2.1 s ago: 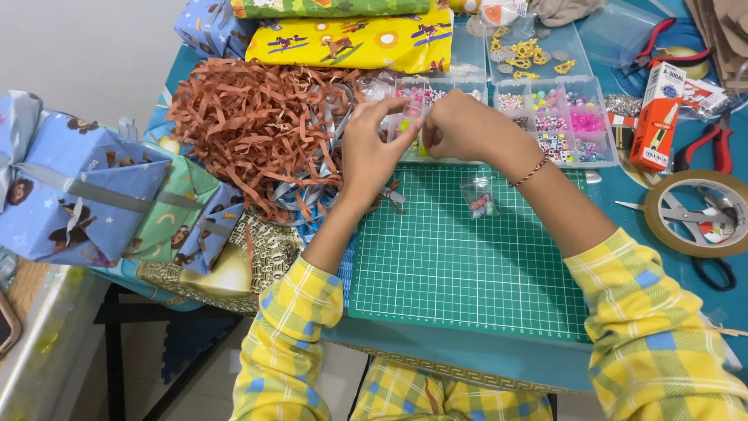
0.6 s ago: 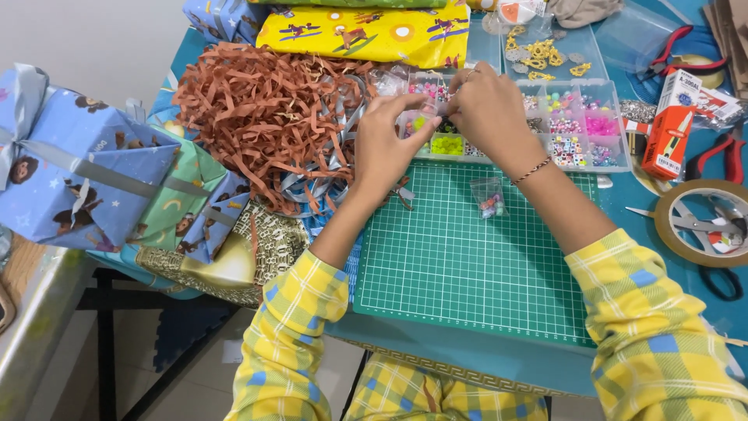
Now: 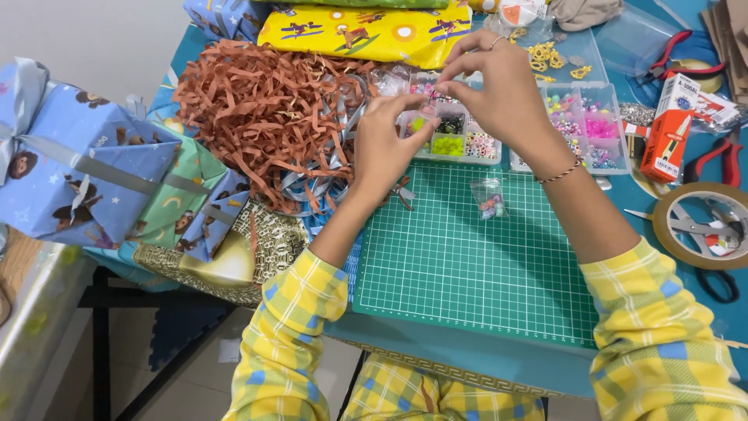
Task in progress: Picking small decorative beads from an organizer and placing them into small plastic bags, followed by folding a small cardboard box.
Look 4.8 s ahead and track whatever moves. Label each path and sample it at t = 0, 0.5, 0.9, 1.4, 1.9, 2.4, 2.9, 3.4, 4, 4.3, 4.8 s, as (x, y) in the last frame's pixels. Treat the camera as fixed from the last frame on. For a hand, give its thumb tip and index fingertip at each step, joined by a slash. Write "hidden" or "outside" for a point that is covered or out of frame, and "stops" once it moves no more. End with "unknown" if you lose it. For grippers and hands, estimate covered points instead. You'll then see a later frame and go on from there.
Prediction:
right hand: (437, 81)/(439, 83) (456, 83)/(455, 77) (454, 106)/(454, 84) (432, 109)/(437, 89) (450, 138)/(451, 141) (451, 146)/(448, 146) (453, 150)/(450, 150) (441, 108)/(440, 103) (458, 135)/(465, 143) (452, 146)/(462, 137) (445, 136)/(457, 141)

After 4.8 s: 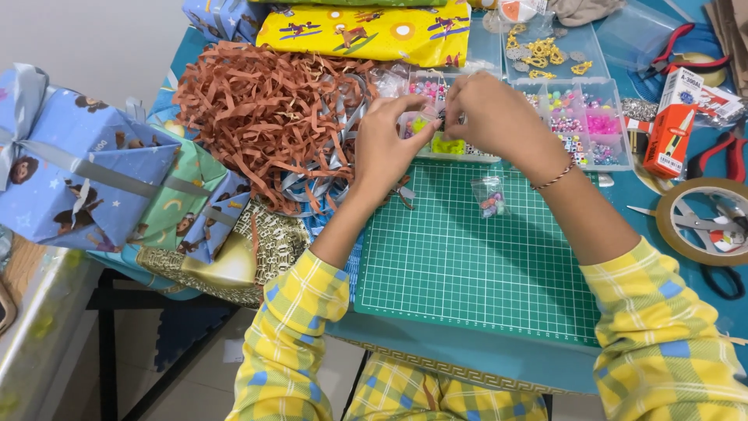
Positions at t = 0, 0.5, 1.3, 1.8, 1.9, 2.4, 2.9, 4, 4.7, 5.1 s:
small clear bag of neon yellow beads: (421, 122) (420, 122) (421, 122) (432, 122) (438, 125) (450, 129) (454, 129) (465, 135) (466, 137) (463, 142)
left hand: (435, 123)/(428, 101) (437, 123)/(428, 102) (438, 123)/(430, 102) (445, 124)/(447, 108) (444, 113)/(455, 104) (464, 134)/(474, 129) (472, 147)/(477, 118) (463, 136)/(469, 121) (463, 130)/(466, 123) (462, 130)/(466, 132)
right hand: (444, 134)/(456, 139) (445, 98)/(453, 100) (458, 112)/(462, 119) (442, 88)/(441, 118) (442, 100)/(448, 123) (454, 116)/(451, 110) (461, 113)/(458, 112) (471, 120)/(467, 116) (475, 123)/(477, 125) (471, 130)/(472, 133)

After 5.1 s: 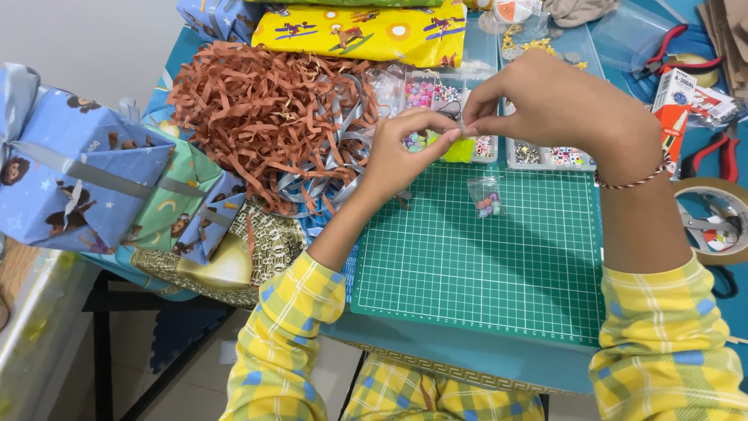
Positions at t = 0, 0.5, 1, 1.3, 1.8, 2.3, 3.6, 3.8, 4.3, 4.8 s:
small clear bag of neon yellow beads: (459, 144) (459, 148) (461, 145) (464, 191) (451, 202) stops
small clear bag for pink beads: hidden hidden hidden hidden hidden hidden (411, 109) (423, 91) (425, 110) (446, 125)
left hand: (458, 132)/(462, 134) (458, 137)/(459, 140) (458, 132)/(457, 137) (467, 174)/(466, 181) (429, 108)/(436, 118) (380, 130)/(376, 110) (404, 88)/(411, 74) (414, 104)/(421, 69) (440, 123)/(436, 88) (457, 143)/(447, 119)
right hand: (467, 132)/(468, 135) (474, 131)/(466, 137) (478, 122)/(479, 132) (489, 147)/(482, 134) (512, 136)/(505, 112) (512, 137)/(499, 119) (419, 98)/(414, 105) (441, 73)/(434, 90) (459, 64)/(447, 57) (459, 101)/(439, 116)

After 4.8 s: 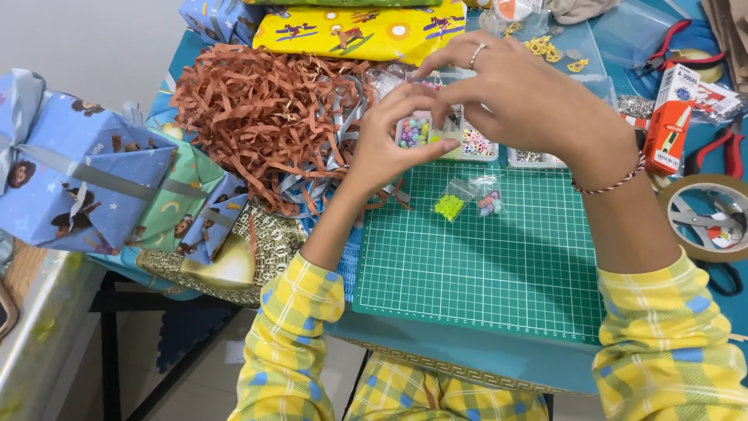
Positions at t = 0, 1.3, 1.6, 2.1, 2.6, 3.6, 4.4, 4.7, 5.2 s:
small clear bag for pink beads: (445, 124) (452, 133) (451, 130) (451, 129) (444, 127) (548, 141) (535, 150) (530, 144) (528, 144)
pinch of pink beads: hidden hidden hidden hidden hidden (585, 109) (601, 82) (551, 106) (539, 115)
left hand: (457, 142)/(446, 118) (459, 139)/(458, 124) (458, 138)/(461, 120) (456, 137)/(463, 120) (453, 131)/(458, 113) (561, 156)/(562, 127) (550, 162)/(544, 141) (545, 159)/(536, 126) (544, 158)/(534, 126)
right hand: (459, 99)/(439, 115) (604, 31)/(598, 30) (601, 63)/(598, 76) (611, 97)/(617, 110) (590, 117)/(607, 122) (593, 110)/(588, 112) (591, 87)/(594, 86) (546, 116)/(540, 112) (533, 123)/(526, 118)

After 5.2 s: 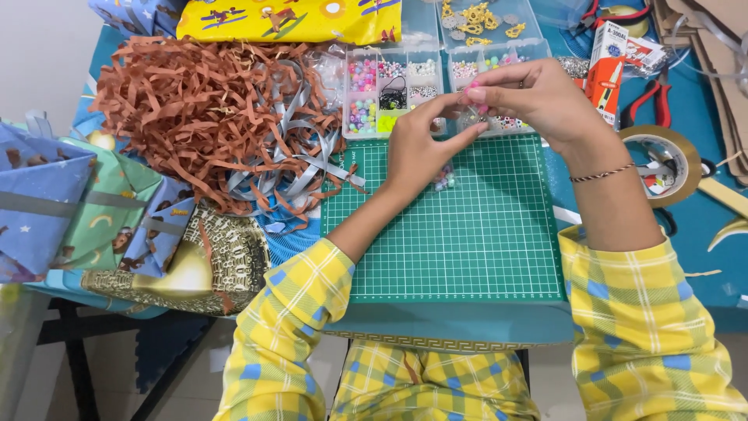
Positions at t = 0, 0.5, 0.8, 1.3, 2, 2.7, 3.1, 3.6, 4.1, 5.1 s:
small clear bag for pink beads: (469, 117) (468, 115) (468, 114) (469, 113) (469, 113) (418, 86) (434, 91) (464, 116) (466, 118) (419, 83)
left hand: (485, 129)/(472, 98) (484, 124)/(470, 98) (483, 124)/(471, 100) (482, 123)/(470, 97) (482, 126)/(471, 100) (420, 69)/(420, 61) (454, 99)/(442, 66) (477, 129)/(472, 103) (479, 134)/(474, 105) (431, 80)/(424, 70)
right hand: (470, 95)/(464, 90) (466, 93)/(461, 86) (461, 89)/(463, 81) (474, 91)/(470, 81) (476, 107)/(460, 91) (468, 165)/(462, 162) (470, 110)/(472, 101) (500, 75)/(495, 8) (489, 100)/(484, 30) (433, 147)/(418, 143)

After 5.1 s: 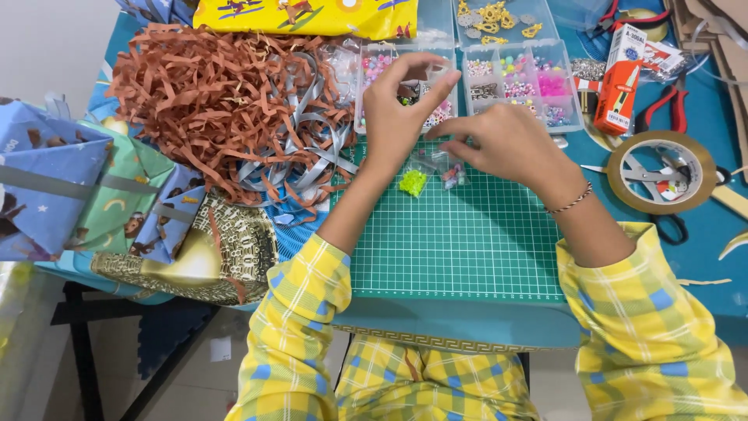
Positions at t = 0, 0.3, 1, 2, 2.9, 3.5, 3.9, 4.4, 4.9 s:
small clear bag for pink beads: (439, 80) (441, 79) (478, 110) (488, 119) (484, 114) (481, 114) (479, 113) (477, 113) (474, 109)
pinch of pink beads: hidden hidden hidden (543, 78) (545, 53) (482, 82) (479, 96) hidden hidden
left hand: (452, 77)/(445, 66) (455, 80)/(447, 68) (492, 121)/(484, 88) (499, 129)/(497, 105) (496, 125)/(491, 99) (495, 126)/(484, 99) (491, 122)/(484, 93) (490, 122)/(483, 95) (487, 116)/(481, 95)
right hand: (448, 145)/(432, 140) (427, 144)/(445, 162) (534, 36)/(517, 40) (549, 79)/(554, 85) (543, 56)/(549, 51) (477, 93)/(477, 84) (485, 99)/(481, 94) (484, 101)/(473, 92) (520, 107)/(506, 97)

